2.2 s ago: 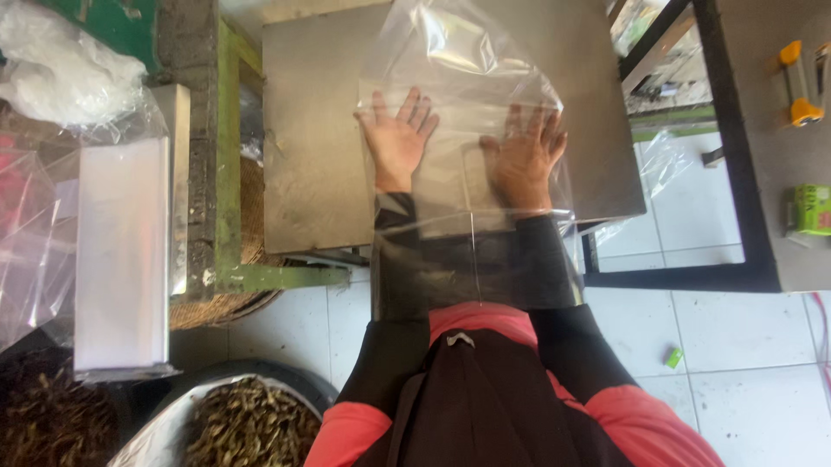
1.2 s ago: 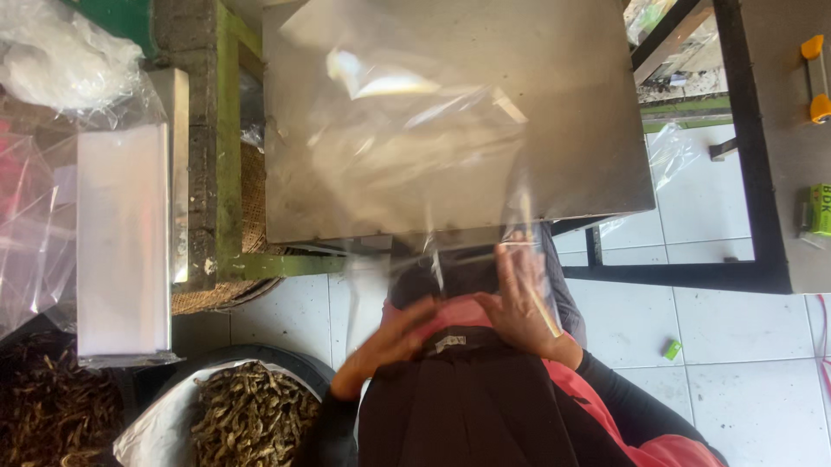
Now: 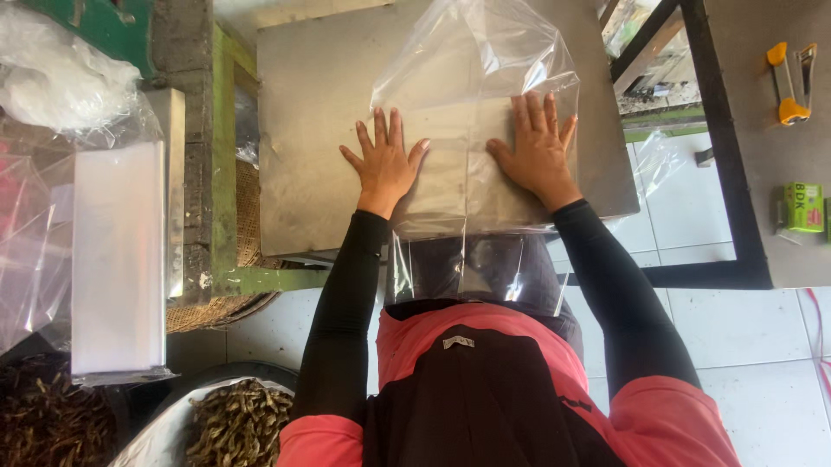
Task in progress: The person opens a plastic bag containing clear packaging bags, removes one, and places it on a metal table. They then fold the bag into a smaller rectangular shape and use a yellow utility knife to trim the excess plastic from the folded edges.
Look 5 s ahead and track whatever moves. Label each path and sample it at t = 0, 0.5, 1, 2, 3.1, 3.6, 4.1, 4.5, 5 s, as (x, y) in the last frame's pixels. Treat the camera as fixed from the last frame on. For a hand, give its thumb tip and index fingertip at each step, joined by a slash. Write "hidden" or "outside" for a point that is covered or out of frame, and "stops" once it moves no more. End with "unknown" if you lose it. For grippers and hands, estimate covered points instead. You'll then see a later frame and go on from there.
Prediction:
clear plastic bag: (473, 153) (466, 148) (448, 141) (414, 132) (399, 125) (332, 101) (434, 111) (471, 121) (467, 121)
left hand: (430, 139)/(393, 105) (382, 81)/(374, 80) (321, 81)/(323, 70) (244, 102)/(258, 93) (182, 84)/(176, 85) (311, 222)/(299, 222) (546, 306)/(555, 301) (398, 121)/(392, 103) (409, 109)/(392, 75)
right hand: (492, 143)/(520, 97) (558, 71)/(567, 67) (570, 57)/(573, 67) (578, 60)/(577, 71) outside (488, 158)/(471, 136) (502, 105)/(517, 51) (537, 60)/(550, 4) (496, 56)/(503, 19)

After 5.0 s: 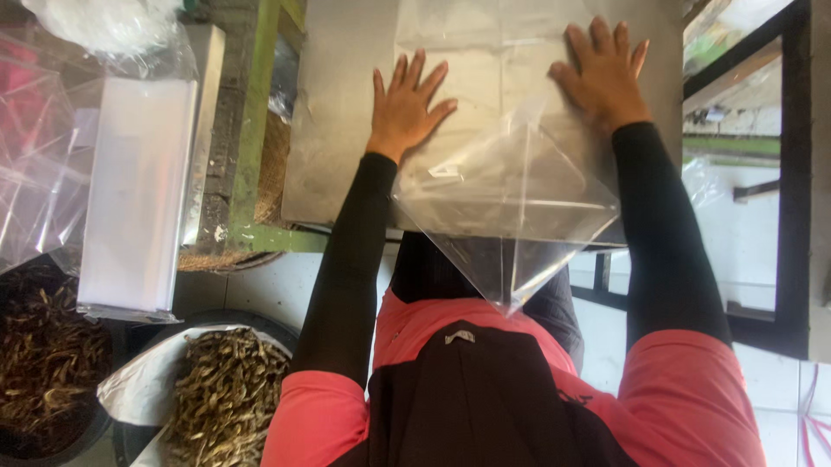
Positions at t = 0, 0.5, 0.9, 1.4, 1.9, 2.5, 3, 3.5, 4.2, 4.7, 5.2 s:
clear plastic bag: (509, 130) (508, 143) (486, 145) (474, 145) (469, 145) (470, 155) (468, 155) (464, 161) (514, 146) (498, 124) (487, 142)
left hand: (453, 107)/(442, 67) (524, 118)/(530, 107) (512, 105)/(526, 88) (475, 133)/(456, 138) (474, 125)/(461, 115) (476, 128)/(473, 125) (470, 115)/(479, 114) (474, 120)/(469, 118) (432, 159)/(422, 148) (404, 126)/(399, 132) (386, 142)/(380, 133)
right hand: (555, 69)/(571, 30) (535, 154)/(529, 142) (521, 179)/(513, 160) (518, 172)/(517, 175) (511, 156)/(507, 139) (499, 139)/(499, 142) (503, 137)/(505, 144) (501, 152)/(515, 157) (538, 217)/(549, 189) (570, 149)/(579, 149) (558, 163)/(583, 151)

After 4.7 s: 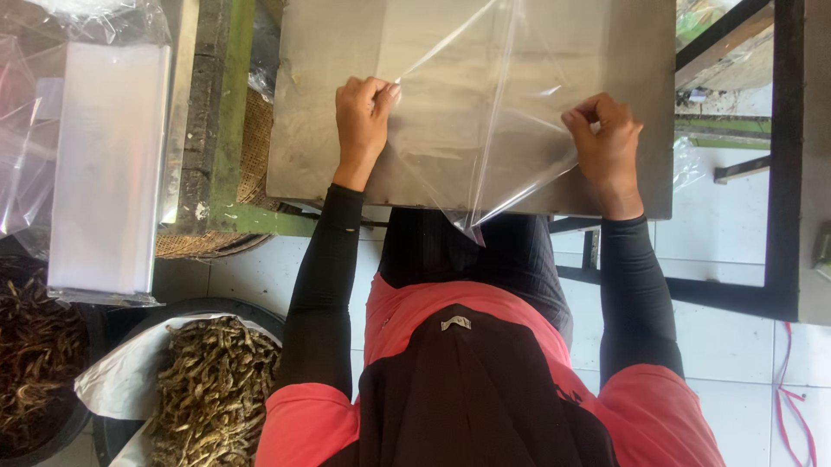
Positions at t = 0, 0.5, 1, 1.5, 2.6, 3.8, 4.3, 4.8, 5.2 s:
clear plastic bag: (493, 91) (482, 110) (485, 121) (497, 121) (502, 130) (484, 137) (483, 126) (467, 126) (457, 126)
left hand: (395, 91)/(389, 98) (375, 109)/(369, 99) (451, 236)/(452, 253) (456, 230)/(461, 234) (473, 249)/(474, 248) (473, 265)/(480, 284) (388, 153)/(374, 146) (365, 148)/(352, 144) (358, 150)/(349, 146)
right hand: (570, 117)/(578, 118) (557, 133)/(582, 120) (500, 239)/(488, 251) (500, 231)/(492, 239) (494, 239)/(501, 234) (580, 209)/(566, 219) (588, 132)/(585, 135) (574, 147)/(593, 150) (512, 151)/(515, 119)

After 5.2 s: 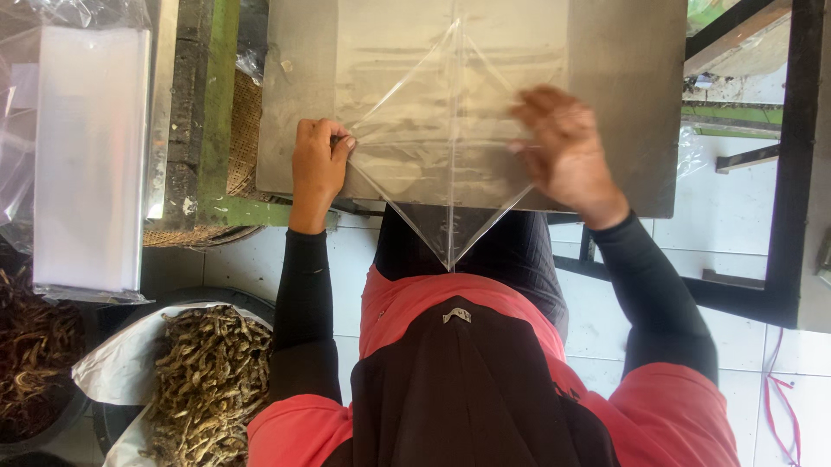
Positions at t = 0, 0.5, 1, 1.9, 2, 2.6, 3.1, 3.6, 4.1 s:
left hand: (352, 141)/(342, 137) (372, 142)/(376, 132) (475, 126)/(465, 81) (464, 92)/(456, 52) (463, 88)/(453, 49) (452, 27)/(451, 42) (461, 30)/(450, 47) (440, 64)/(414, 69) (367, 147)/(348, 152)
right hand: (511, 145)/(515, 112) (461, 189)/(449, 141) (460, 185)/(447, 148) (460, 191)/(445, 154) (461, 192)/(446, 154) (490, 105)/(487, 80) (494, 100)/(496, 107) (524, 146)/(541, 155) (530, 147)/(544, 156)

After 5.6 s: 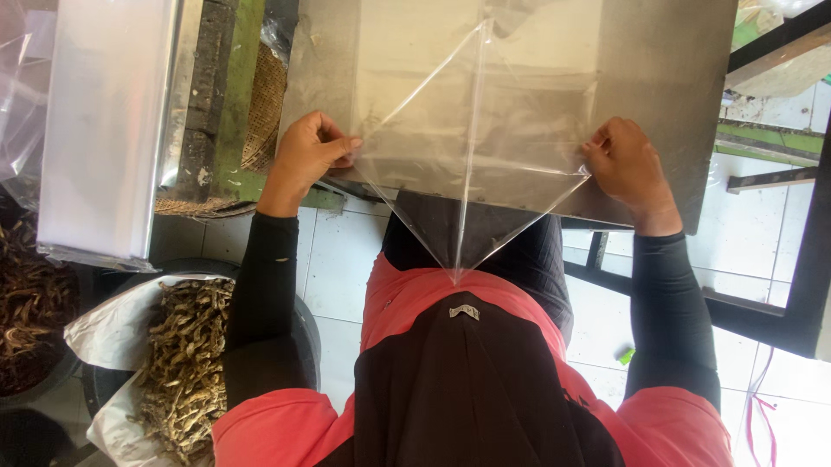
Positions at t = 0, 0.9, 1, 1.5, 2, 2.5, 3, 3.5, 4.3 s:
clear plastic bag: (474, 123) (487, 116) (488, 117) (490, 119) (495, 121) (500, 119) (501, 123) stops
left hand: (355, 137)/(341, 139) (374, 143)/(361, 137) (371, 137)/(359, 135) (489, 164)/(493, 110) (498, 155)/(503, 98) (517, 120)/(514, 61) (521, 119)/(520, 61) (525, 125)/(520, 62) (529, 132)/(522, 62)
right hand: (586, 143)/(598, 145) (602, 133)/(614, 121) (609, 126)/(617, 116) (489, 206)/(493, 154) (480, 225)/(487, 177) (482, 275)/(465, 206) (454, 246)/(443, 232) (458, 272)/(466, 224) (559, 169)/(586, 137)

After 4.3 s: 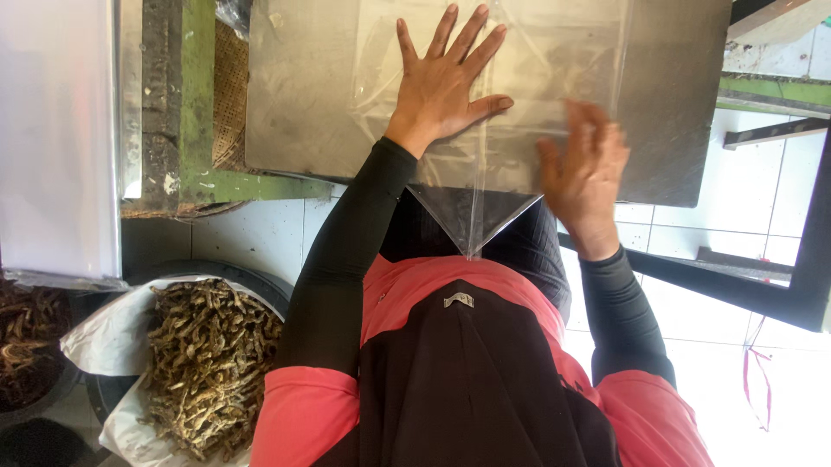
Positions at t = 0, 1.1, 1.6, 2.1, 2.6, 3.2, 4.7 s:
left hand: (512, 106)/(501, 28) (511, 104)/(502, 29) (374, 58)/(358, 2) (453, 225)/(474, 210) (460, 195)/(453, 185) (457, 174)/(434, 170) (467, 182)/(442, 160)
right hand: (545, 144)/(572, 108) (524, 136)/(548, 85) (522, 142)/(549, 88) (483, 230)/(470, 212) (511, 190)/(515, 190) (511, 165)/(527, 178) (493, 187)/(505, 155)

